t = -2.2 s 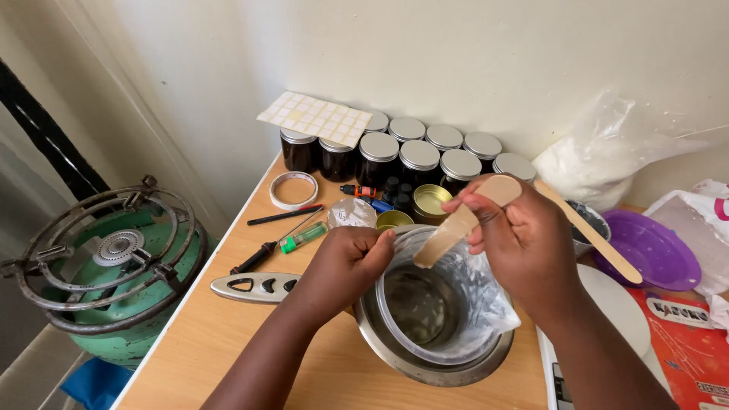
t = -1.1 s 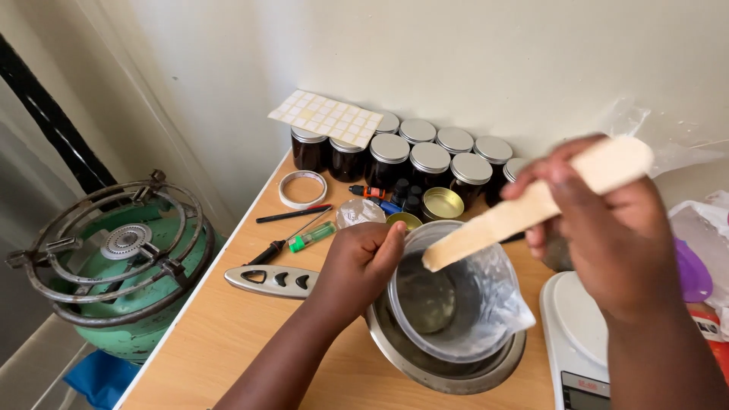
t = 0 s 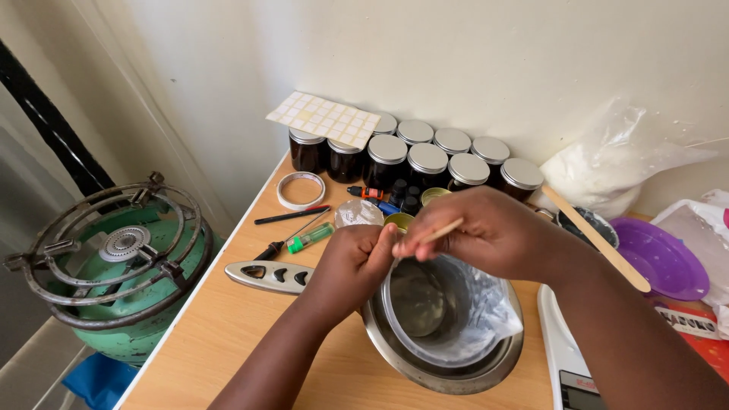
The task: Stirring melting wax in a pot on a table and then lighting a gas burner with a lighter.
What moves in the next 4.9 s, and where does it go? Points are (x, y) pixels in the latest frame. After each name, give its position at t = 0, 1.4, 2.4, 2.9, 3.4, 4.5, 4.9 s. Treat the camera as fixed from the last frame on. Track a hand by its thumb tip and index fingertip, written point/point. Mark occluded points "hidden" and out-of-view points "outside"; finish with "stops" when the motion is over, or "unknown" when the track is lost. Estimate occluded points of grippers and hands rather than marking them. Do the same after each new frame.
clear plastic measuring jug: (447, 302) (448, 280) (445, 277) (443, 283) (452, 284) stops
wooden stirring stick: (424, 239) (498, 283) (476, 307) (482, 314) (547, 290) (584, 296) (576, 297)
left hand: (396, 228)/(368, 264) (390, 232)/(376, 274) (393, 239)/(382, 276) stops
right hand: (421, 242)/(413, 259) (523, 256)/(479, 277) (491, 296)/(457, 303) (493, 299)/(460, 312) (583, 284)/(548, 296) (606, 285)/(614, 296) (603, 288)/(609, 298)

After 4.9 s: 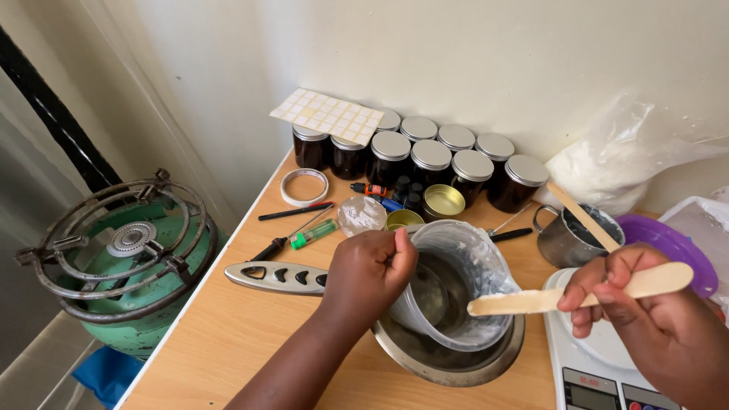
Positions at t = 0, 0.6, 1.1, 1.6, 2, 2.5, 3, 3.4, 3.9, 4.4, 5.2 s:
clear plastic measuring jug: (456, 286) (452, 288) (455, 291) (453, 289) (452, 286) (452, 291) (449, 308) (454, 303) (454, 289) (449, 297) (450, 290)
wooden stirring stick: (581, 294) (569, 279) (534, 266) (475, 229) (465, 224) (497, 211) (450, 249) (522, 250) (507, 263) (525, 240) (617, 245)
left hand: (403, 235)/(385, 274) (403, 234)/(382, 272) (409, 240)/(377, 269) (407, 246)/(373, 265) (401, 236)/(375, 266) (401, 237)/(368, 262) (406, 240)/(371, 268) (399, 233)/(367, 263) (409, 237)/(378, 266) (408, 260)/(392, 275) (406, 250)/(393, 274)
right hand: (608, 285)/(614, 296) (592, 271)/(597, 273) (547, 261)/(555, 259) (484, 214)/(486, 223) (471, 223)/(473, 226) (515, 204)/(502, 206) (448, 244)/(449, 274) (549, 260)/(533, 262) (546, 219)/(549, 226) (558, 218)/(568, 221) (725, 252)/(682, 237)

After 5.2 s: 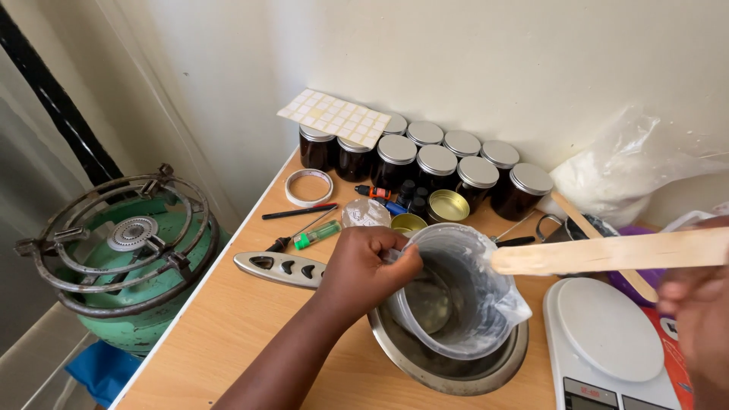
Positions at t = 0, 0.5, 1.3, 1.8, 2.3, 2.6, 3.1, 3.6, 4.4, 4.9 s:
clear plastic measuring jug: (456, 292) (456, 288) (456, 290) (455, 298) (456, 308) (457, 305) stops
wooden stirring stick: (621, 253) (616, 263) (562, 270) (484, 289) (502, 292) (465, 315) (493, 338) (467, 312) (503, 283) (556, 263)
left hand: (413, 250)/(399, 274) (411, 248)/(393, 271) (413, 248)/(396, 269) (418, 256)/(410, 275) (423, 267)/(394, 284) (428, 259)/(406, 286) (426, 257)/(412, 279) (424, 257)/(408, 283) (424, 253)/(411, 277) (425, 265)/(393, 282)
right hand: outside/(686, 248) (663, 248)/(637, 257) (618, 268)/(591, 260) (505, 305)/(493, 298) (521, 308)/(487, 280) (488, 321)/(456, 300) (513, 341)/(481, 324) (492, 318)/(465, 300) (532, 262)/(511, 259) (582, 251)/(571, 256)

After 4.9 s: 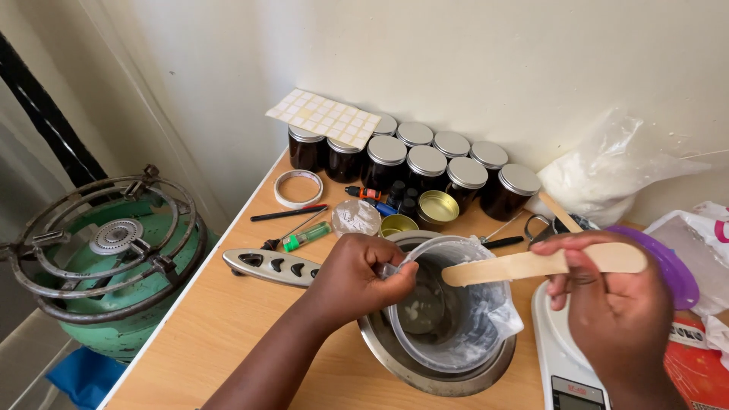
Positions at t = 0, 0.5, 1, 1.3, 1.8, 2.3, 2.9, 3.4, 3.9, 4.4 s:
wooden stirring stick: (544, 264) (612, 261) (599, 286) (516, 264) (609, 256) (518, 264) (594, 246) (606, 245) (617, 244) (613, 251)
left hand: (415, 267)/(383, 285) (411, 269)/(386, 287) (411, 264)/(388, 282) (413, 270)/(400, 291) (409, 268)/(386, 285) (410, 270)/(384, 287) (406, 279)/(396, 290) (408, 262)/(390, 280) (406, 257)/(392, 276) (403, 257)/(392, 274)
right hand: (569, 252)/(558, 257) (683, 231)/(672, 245) (687, 279)/(674, 264) (559, 242)/(554, 237) (701, 227)/(690, 231) (570, 257)/(562, 252) (642, 232)/(651, 231) unknown

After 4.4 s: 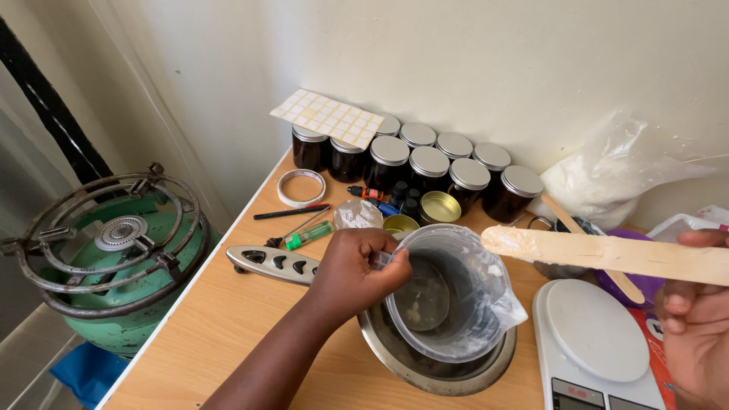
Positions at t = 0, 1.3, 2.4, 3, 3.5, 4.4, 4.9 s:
clear plastic measuring jug: (450, 294) (450, 289) (446, 310) stops
wooden stirring stick: (615, 253) (595, 291) (474, 298) (468, 310) (466, 308) (489, 300) (482, 310)
left hand: (405, 256)/(394, 272) (406, 251)/(391, 273) (412, 270)/(398, 284) stops
right hand: outside/(703, 244) (643, 284)/(612, 280) (490, 322)/(474, 299) (491, 321)/(472, 301) (487, 319)/(471, 299) (508, 313)/(496, 300) (499, 320)/(487, 305)

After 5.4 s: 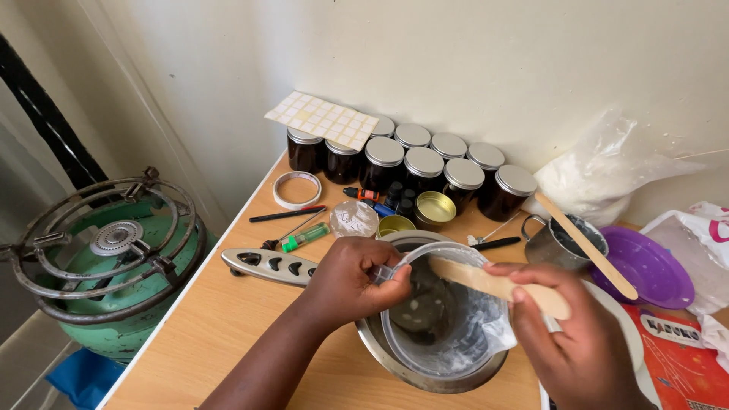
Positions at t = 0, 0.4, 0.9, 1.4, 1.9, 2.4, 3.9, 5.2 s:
wooden stirring stick: (499, 286) (464, 311) (486, 292) (507, 288) (547, 260) (617, 260) (463, 319) hidden
left hand: (406, 271)/(392, 285) (406, 271)/(391, 285) (406, 271)/(392, 285) (406, 270)/(387, 285) (405, 277)/(387, 290) (404, 271)/(380, 288) (402, 269)/(382, 284) (401, 267)/(374, 282)
right hand: (517, 299)/(511, 283) (482, 311)/(470, 302) (508, 303)/(502, 295) (524, 302)/(520, 284) (581, 248)/(591, 245) (717, 259)/(705, 249) (469, 322)/(455, 305) unknown

